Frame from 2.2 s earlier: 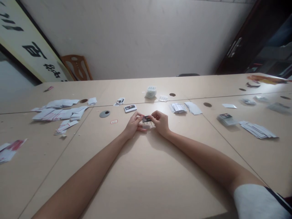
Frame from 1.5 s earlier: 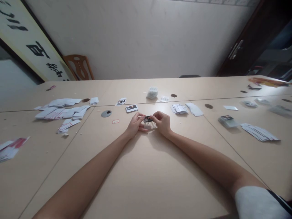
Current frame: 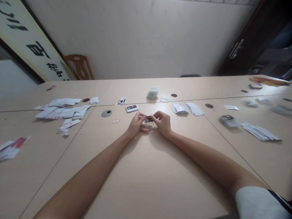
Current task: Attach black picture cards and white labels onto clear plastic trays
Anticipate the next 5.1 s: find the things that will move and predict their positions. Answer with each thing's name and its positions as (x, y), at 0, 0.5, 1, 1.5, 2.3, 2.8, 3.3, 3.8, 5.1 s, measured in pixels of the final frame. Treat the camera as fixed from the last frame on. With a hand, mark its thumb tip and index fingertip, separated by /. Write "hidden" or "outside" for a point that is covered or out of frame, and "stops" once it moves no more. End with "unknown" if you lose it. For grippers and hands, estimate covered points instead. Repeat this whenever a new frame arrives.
clear plastic tray: (150, 124) (150, 124) (151, 124) (151, 124) (150, 122) (150, 122) (149, 120) (148, 119) (163, 106)
black picture card: (149, 119) (151, 118) (151, 118) (151, 119) (150, 117) (150, 117) (148, 115) (147, 115) (159, 103)
right hand: (152, 115)/(153, 118) (156, 112)/(155, 119) (157, 112)/(157, 119) (157, 112)/(158, 119) (154, 112)/(154, 116) (154, 113)/(154, 116) (155, 117)/(152, 114) (152, 118)/(152, 112) (158, 112)/(164, 97)

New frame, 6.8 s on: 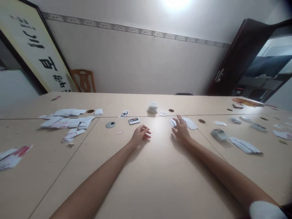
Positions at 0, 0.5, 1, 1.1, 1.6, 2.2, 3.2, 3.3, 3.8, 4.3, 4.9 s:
clear plastic tray: (163, 113) (162, 114) (155, 122) (154, 125) (153, 135) stops
black picture card: hidden (134, 120) (134, 120) (134, 120) (134, 120) (133, 120) (152, 123) (153, 123) (151, 127) (149, 127) (146, 129)
left hand: (150, 128)/(148, 131) (149, 127)/(148, 131) (139, 127)/(140, 127) (137, 129)/(138, 125) (137, 131)/(134, 124) (137, 132)/(135, 124) (146, 133)/(150, 129) (147, 134)/(151, 130) (147, 133)/(150, 135) (148, 131)/(149, 128) (146, 129)/(147, 129)
right hand: (173, 128)/(172, 120) (157, 117)/(161, 111) (155, 117)/(156, 116) (153, 119)/(154, 118) (141, 121)/(139, 118) (137, 123)/(137, 125) (157, 121)/(155, 125) (156, 122)/(154, 125) (154, 124)/(153, 127) (152, 127)/(151, 127) (149, 130)/(148, 130)

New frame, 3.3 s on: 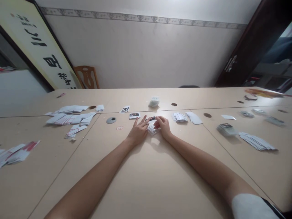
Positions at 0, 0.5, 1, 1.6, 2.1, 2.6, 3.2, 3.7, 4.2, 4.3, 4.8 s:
black picture card: (152, 119) (150, 122) (148, 123) (144, 124) (144, 126) stops
right hand: (156, 117)/(155, 120) (153, 120)/(153, 122) (152, 122)/(151, 122) (149, 125)/(148, 125) (148, 126)/(148, 127) stops

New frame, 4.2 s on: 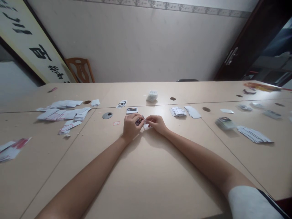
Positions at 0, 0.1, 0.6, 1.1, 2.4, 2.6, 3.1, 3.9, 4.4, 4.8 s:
black picture card: (140, 120) (140, 120) (140, 121) (140, 120) (142, 118) (142, 118) (143, 118) (139, 119) (137, 114) (135, 112)
white backing paper: hidden hidden hidden hidden hidden hidden hidden (146, 119) (149, 116) (175, 101)
left hand: (144, 120)/(144, 120) (144, 120)/(144, 120) (143, 120)/(144, 120) (142, 119)/(142, 120) (146, 120)/(144, 119) (146, 119)/(144, 119) (145, 119)/(144, 119) (140, 117)/(141, 116) (134, 114)/(134, 111) (134, 113)/(133, 111)
right hand: (145, 121)/(145, 122) (145, 121)/(145, 122) (145, 122)/(144, 122) (145, 122)/(145, 122) (146, 118)/(146, 122) (146, 119)/(146, 122) (146, 119)/(149, 124) (151, 119)/(152, 122) (156, 116)/(157, 120) (176, 105)/(176, 108)

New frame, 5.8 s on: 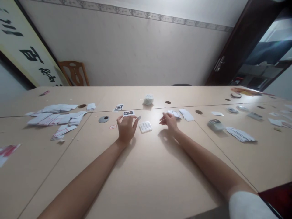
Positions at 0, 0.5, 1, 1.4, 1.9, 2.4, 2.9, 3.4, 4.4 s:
black picture card: (138, 119) (145, 123) (150, 122) (147, 124) (148, 124) (155, 118) (158, 115) (153, 117) (152, 117)
left hand: (138, 119)/(137, 119) (144, 126)/(146, 127) (146, 125)/(142, 119) (144, 122)/(142, 125) (143, 122)/(142, 124) (147, 130)/(142, 123) (146, 129)/(146, 119) (144, 124)/(145, 119) (146, 123)/(145, 120)
right hand: (163, 112)/(163, 118) (147, 121)/(146, 124) (151, 119)/(153, 121) (149, 123)/(149, 124) (149, 122)/(150, 123) (157, 118)/(158, 118) (157, 119)/(160, 115) (154, 121)/(155, 116) (152, 123)/(154, 117)

